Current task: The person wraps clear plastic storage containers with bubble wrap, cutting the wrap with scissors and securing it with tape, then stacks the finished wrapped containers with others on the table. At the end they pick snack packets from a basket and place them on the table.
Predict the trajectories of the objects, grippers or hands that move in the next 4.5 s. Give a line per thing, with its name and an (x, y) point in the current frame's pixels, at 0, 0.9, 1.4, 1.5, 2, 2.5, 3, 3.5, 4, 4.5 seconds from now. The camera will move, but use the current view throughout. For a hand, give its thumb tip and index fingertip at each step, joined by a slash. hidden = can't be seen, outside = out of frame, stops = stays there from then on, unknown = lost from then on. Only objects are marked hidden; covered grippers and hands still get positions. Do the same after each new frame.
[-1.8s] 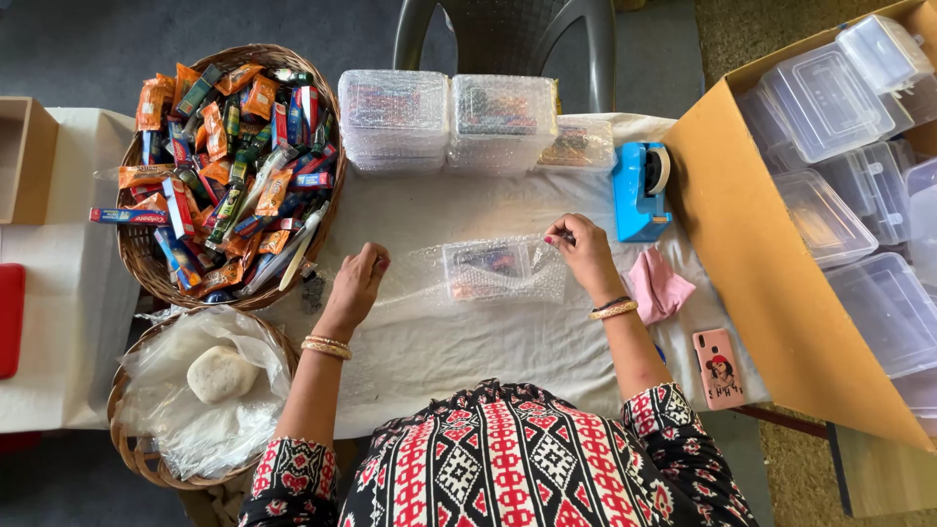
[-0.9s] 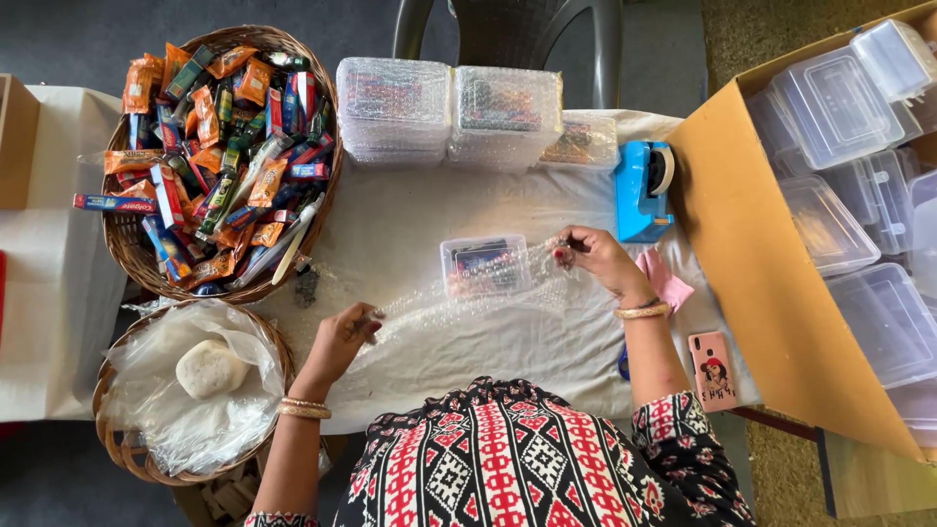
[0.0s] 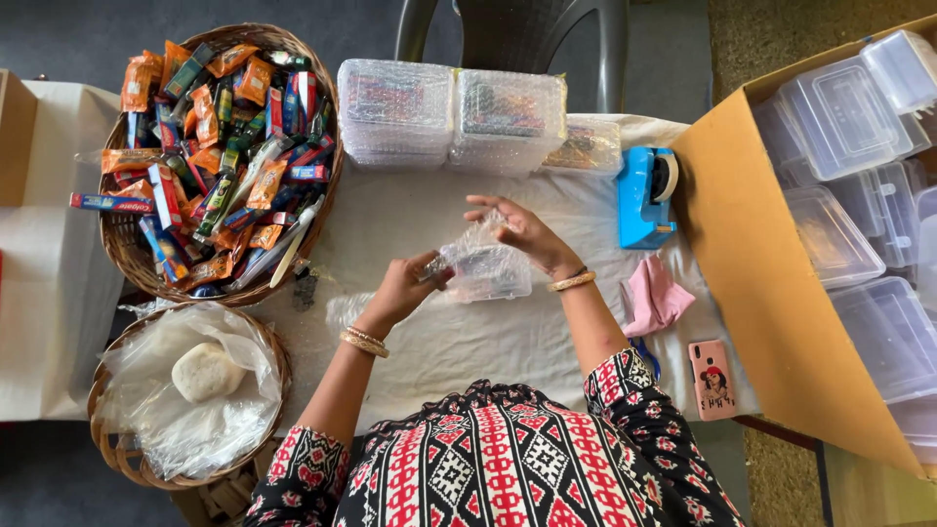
bubble wrap sheet: (447, 266) (442, 284) (445, 289) (448, 290) (466, 291) (466, 291) (466, 291) (466, 291) (465, 289) (471, 267)
clear plastic container with toiletries: (488, 271) (488, 271) (481, 274) (494, 277) (602, 277) (472, 259) (464, 277) stops
left hand: (450, 278)/(441, 261) (398, 271)/(371, 256) (469, 333)/(458, 284) (478, 331)/(467, 282) (483, 310)/(478, 296) (420, 257)/(424, 249) (428, 298)/(419, 281) (430, 298)/(419, 279) (417, 346)/(405, 343) (408, 297)/(407, 284)
right hand: (498, 235)/(470, 202) (518, 243)/(522, 235) (504, 276)/(526, 261) (517, 282)/(536, 263) (628, 292)/(640, 263) (498, 280)/(507, 246) (509, 308)/(494, 272) (511, 304)/(504, 264) (488, 377)/(491, 343) (507, 286)/(505, 276)

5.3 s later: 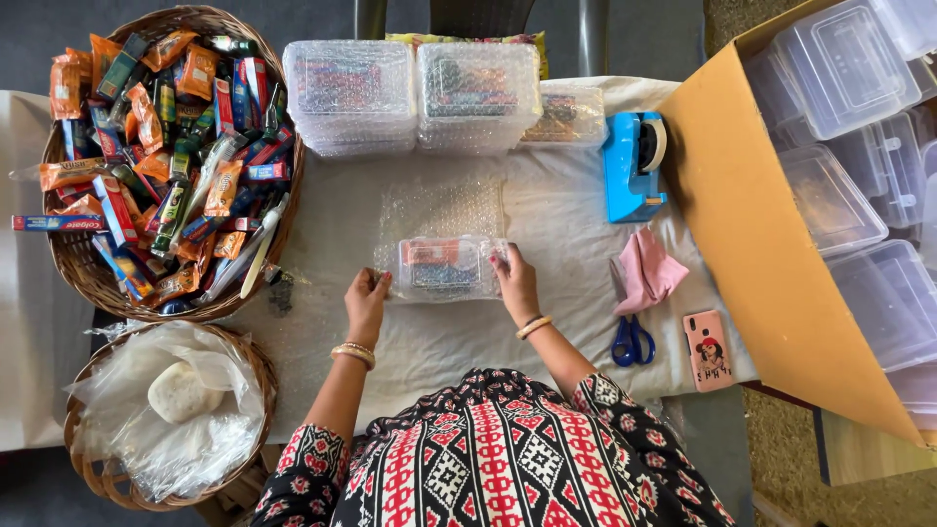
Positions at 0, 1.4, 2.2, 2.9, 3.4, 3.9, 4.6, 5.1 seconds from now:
bubble wrap sheet: (445, 249) (443, 244) (428, 259) (453, 270) (446, 277) (445, 268) stops
left hand: (389, 272)/(385, 282) (468, 297)/(470, 258) (467, 297)/(461, 264) (422, 238)/(454, 222) (380, 276)/(387, 270) (429, 297)/(430, 260) (408, 219)/(403, 215) (467, 341)/(488, 321)
right hand: (494, 256)/(497, 253) (481, 210)/(487, 194) (451, 253)/(453, 250) (458, 290)/(448, 259) (457, 291)/(447, 261) (502, 293)/(497, 279) (498, 295)/(498, 290) (599, 328)/(608, 314)

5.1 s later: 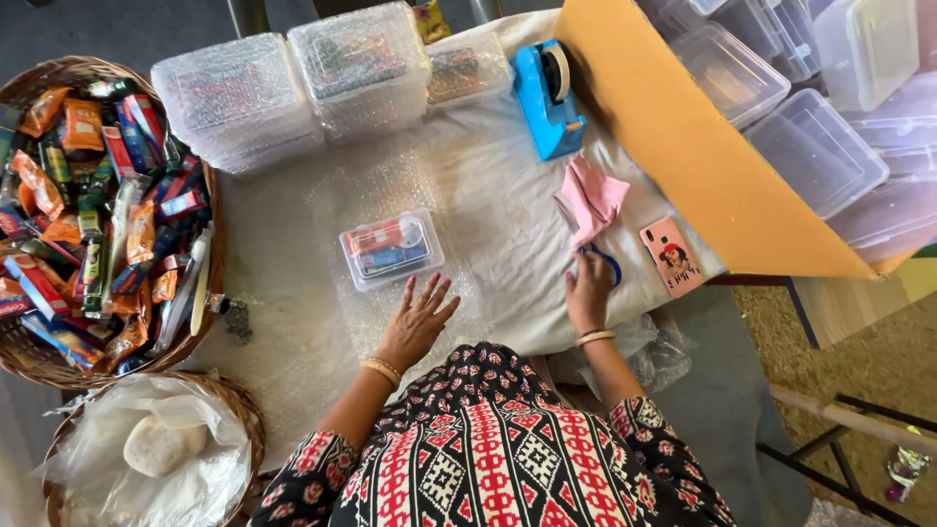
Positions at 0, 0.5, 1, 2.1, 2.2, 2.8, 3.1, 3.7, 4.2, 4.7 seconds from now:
bubble wrap sheet: (398, 256) (386, 258) (394, 258) (381, 247) (381, 246) (379, 251) (380, 254) stops
blue-handled scissors: (587, 249) (575, 261) (529, 362) hidden hidden (491, 338) (491, 341) (494, 342) hidden hidden
left hand: (441, 320)/(456, 295) (454, 353)/(462, 343) (474, 384)/(490, 358) (462, 332)/(466, 326) (463, 332)/(465, 328) (465, 334)/(464, 333) stops
right hand: (566, 271)/(571, 254) (580, 286)/(593, 254) (529, 385)/(534, 367) unknown

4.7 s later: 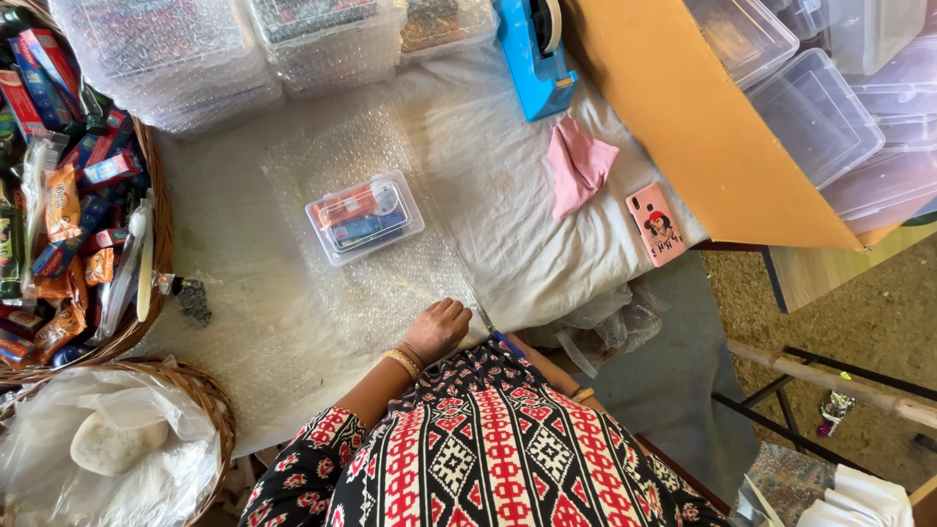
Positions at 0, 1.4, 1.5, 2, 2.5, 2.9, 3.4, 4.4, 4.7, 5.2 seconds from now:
blue-handled scissors: hidden (499, 326) (498, 325) (500, 321) (498, 315) (494, 311) (489, 297) (485, 285) (482, 281) (479, 275)

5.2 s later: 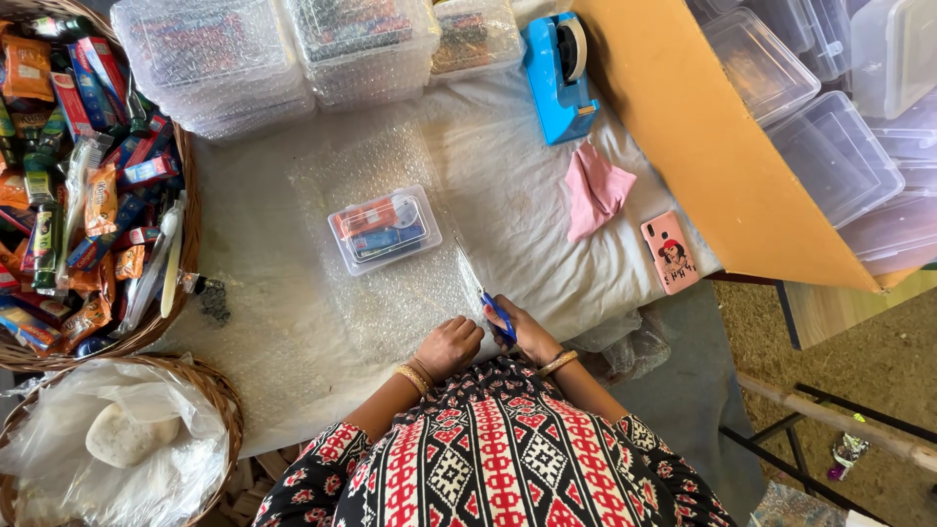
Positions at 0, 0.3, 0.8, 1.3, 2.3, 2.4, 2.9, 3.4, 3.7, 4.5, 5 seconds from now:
blue-handled scissors: (483, 296) (481, 292) (487, 294) (478, 282) (478, 278) (477, 275) (482, 288) (469, 261) stops
left hand: (475, 342)/(474, 338) (475, 342)/(474, 339) (477, 342)/(475, 339) (478, 342)/(475, 340) (477, 346)/(475, 343) (476, 347)/(475, 344) (477, 346)/(476, 343) (478, 348)/(476, 346) (479, 349)/(478, 346) (440, 223)/(415, 175) (440, 224)/(414, 175)
right hand: (485, 308)/(488, 317) (484, 303)/(488, 314) (489, 305)/(490, 316) (480, 293)/(482, 303) (479, 288)/(480, 301) (480, 286)/(482, 299) (483, 300)/(487, 308) (469, 274)/(474, 283) (469, 273)/(473, 285) (472, 277)/(475, 288) (472, 281)/(476, 287)

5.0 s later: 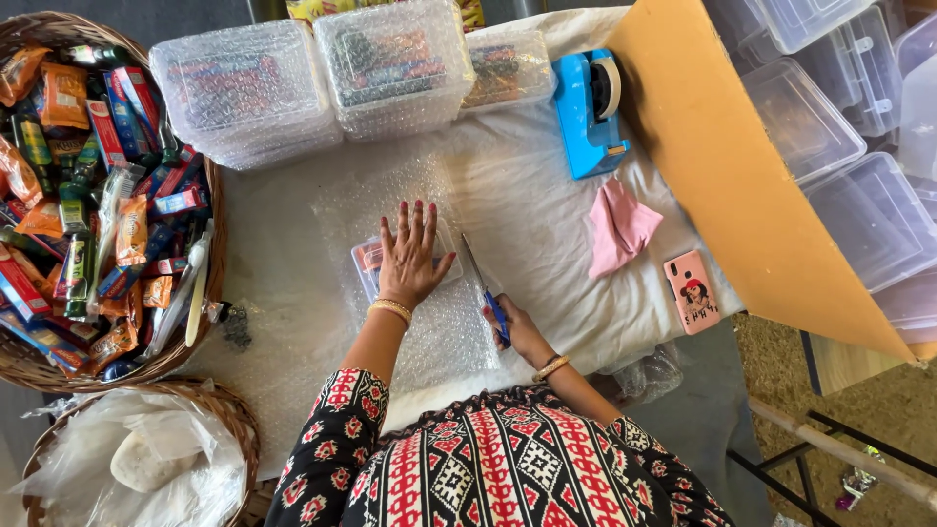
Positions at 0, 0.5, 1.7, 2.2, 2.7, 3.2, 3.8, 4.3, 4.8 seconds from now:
blue-handled scissors: (486, 293) (482, 275) (478, 266) (484, 264) (477, 250) (473, 241) (472, 230) (470, 218) (473, 214)
right hand: (484, 309)/(488, 314) (481, 292)/(486, 296) (475, 277)/(481, 285) (483, 279)/(491, 285) (473, 263)/(480, 268) (472, 251)/(478, 262) (469, 240)/(476, 252) (465, 234)/(474, 240) (470, 227)/(476, 235)

